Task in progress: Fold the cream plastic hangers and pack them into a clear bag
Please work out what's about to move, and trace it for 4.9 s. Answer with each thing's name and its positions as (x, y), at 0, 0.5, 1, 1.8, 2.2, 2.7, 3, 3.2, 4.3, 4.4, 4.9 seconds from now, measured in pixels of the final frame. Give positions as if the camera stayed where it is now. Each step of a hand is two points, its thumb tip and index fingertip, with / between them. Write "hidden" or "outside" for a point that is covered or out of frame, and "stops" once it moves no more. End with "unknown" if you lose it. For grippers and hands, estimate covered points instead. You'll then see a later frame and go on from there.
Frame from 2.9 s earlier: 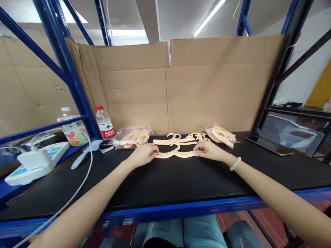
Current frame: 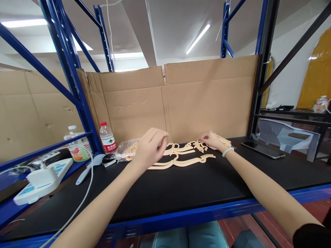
small cream hanger end piece: hidden hidden hidden (195, 139) (200, 137) (201, 143) (199, 146) (198, 146) (199, 145) (199, 144) (201, 143)
left hand: (165, 142)/(167, 137) (164, 154)/(166, 155) (165, 152)/(167, 153) (165, 156)/(167, 156) (164, 160)/(164, 162) stops
right hand: (204, 139)/(203, 143) (202, 145)/(200, 148) (198, 146)/(195, 149) (198, 140)/(196, 141) (197, 148)/(199, 148) (196, 152)/(199, 153) (196, 153)/(199, 154) (196, 153)/(198, 154) (195, 155)/(200, 154) stops

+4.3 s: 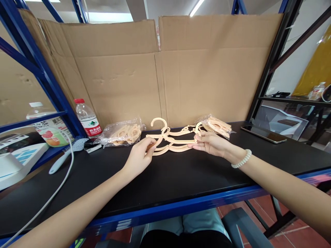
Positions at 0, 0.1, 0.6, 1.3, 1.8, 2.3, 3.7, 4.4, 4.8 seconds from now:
cream plastic hanger: (164, 136) (164, 135) (163, 134) (162, 134) (158, 134) (167, 140) (170, 145) stops
small cream hanger end piece: (199, 128) (199, 128) (201, 126) (203, 126) (203, 128) (205, 142) stops
left hand: (155, 146)/(156, 148) (154, 146)/(155, 148) (154, 146)/(156, 147) (155, 146)/(157, 147) (155, 144)/(155, 144) (155, 154)/(156, 152) (152, 155)/(156, 154) stops
right hand: (193, 140)/(199, 139) (193, 140)/(200, 139) (193, 139)/(200, 137) (192, 137)/(199, 135) (204, 127)/(205, 127) (208, 143)/(210, 143) (211, 141)/(209, 143) (210, 141)/(207, 141) (208, 143)/(205, 142)

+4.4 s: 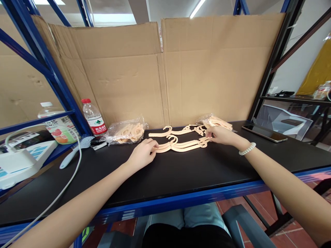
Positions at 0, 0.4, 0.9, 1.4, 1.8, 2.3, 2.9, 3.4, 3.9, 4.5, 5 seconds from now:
left hand: (153, 151)/(158, 150) (154, 151)/(158, 151) (154, 152)/(159, 152) (155, 152)/(164, 146) (152, 149)/(162, 146) (154, 150)/(161, 146) (156, 151)/(161, 148) (157, 151)/(162, 148) (155, 148)/(160, 147) (154, 140)/(158, 137) (162, 136)/(164, 134)
right hand: (211, 139)/(208, 139) (209, 142)/(206, 140) (211, 141)/(209, 142) (212, 141)/(202, 138) (212, 140)/(203, 140) (212, 140)/(203, 140) (194, 146)/(191, 145) (206, 127)/(202, 128) (214, 124)/(211, 125) (201, 128)/(200, 130) (198, 129)/(198, 130)

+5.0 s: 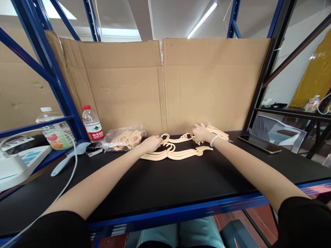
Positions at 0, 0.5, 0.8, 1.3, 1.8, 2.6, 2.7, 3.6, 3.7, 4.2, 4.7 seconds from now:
cream plastic hanger: (168, 141) (168, 141) (167, 139) (166, 125) (163, 140) (166, 144) stops
small cream hanger end piece: hidden hidden (193, 130) (201, 125) (196, 128) (205, 137) (203, 137) (200, 142) (200, 142) (200, 140) (200, 139)
left hand: (159, 144)/(162, 142) (159, 142)/(160, 144) (159, 141)/(161, 143) (159, 133)/(162, 133) (159, 150)/(160, 150) (160, 154)/(161, 155) stops
right hand: (195, 138)/(195, 139) (193, 137)/(194, 140) (191, 131)/(193, 134) (200, 120)/(199, 122) (199, 137)/(201, 134) (199, 147)/(200, 149) (199, 146)/(200, 148) (198, 150)/(200, 150) stops

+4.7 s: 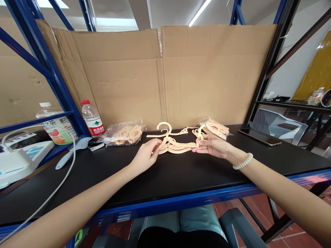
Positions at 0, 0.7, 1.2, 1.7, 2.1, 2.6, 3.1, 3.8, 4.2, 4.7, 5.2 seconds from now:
cream plastic hanger: (167, 138) (167, 136) (165, 136) (161, 134) (164, 138) (170, 150) stops
small cream hanger end piece: (200, 132) (203, 130) (204, 129) (202, 126) (203, 137) (209, 151) (209, 149) (203, 144) (202, 144) (205, 142) (205, 141)
left hand: (160, 147)/(163, 148) (162, 147)/(163, 148) (162, 148)/(162, 148) (157, 145)/(158, 145) (158, 148)/(157, 146) (159, 156)/(158, 156) (157, 155)/(159, 158) (156, 155)/(158, 158) (158, 156)/(163, 149) (172, 165)/(167, 147) (171, 162)/(168, 146)
right hand: (196, 144)/(200, 142) (196, 141)/(200, 139) (195, 141)/(199, 139) (206, 128)/(205, 128) (208, 134)/(213, 139) (218, 151)/(218, 152) (219, 148)/(219, 150) (211, 142)/(213, 145) (205, 139)/(203, 136) (184, 159)/(180, 144) unknown

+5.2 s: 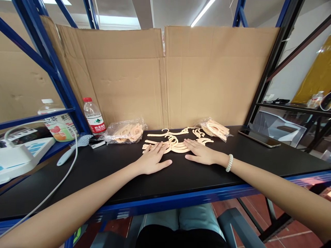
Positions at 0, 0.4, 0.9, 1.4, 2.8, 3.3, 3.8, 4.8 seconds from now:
cream plastic hanger: (168, 134) (168, 134) (168, 134) (168, 134) (168, 134) (168, 134) (168, 133) (174, 124)
left hand: (172, 161)/(169, 145) (173, 159)/(169, 144) (171, 158)/(169, 142) (145, 134)/(145, 135) (156, 149)/(161, 141) (160, 136)/(163, 132) (165, 135)/(164, 136) (167, 132)/(166, 132)

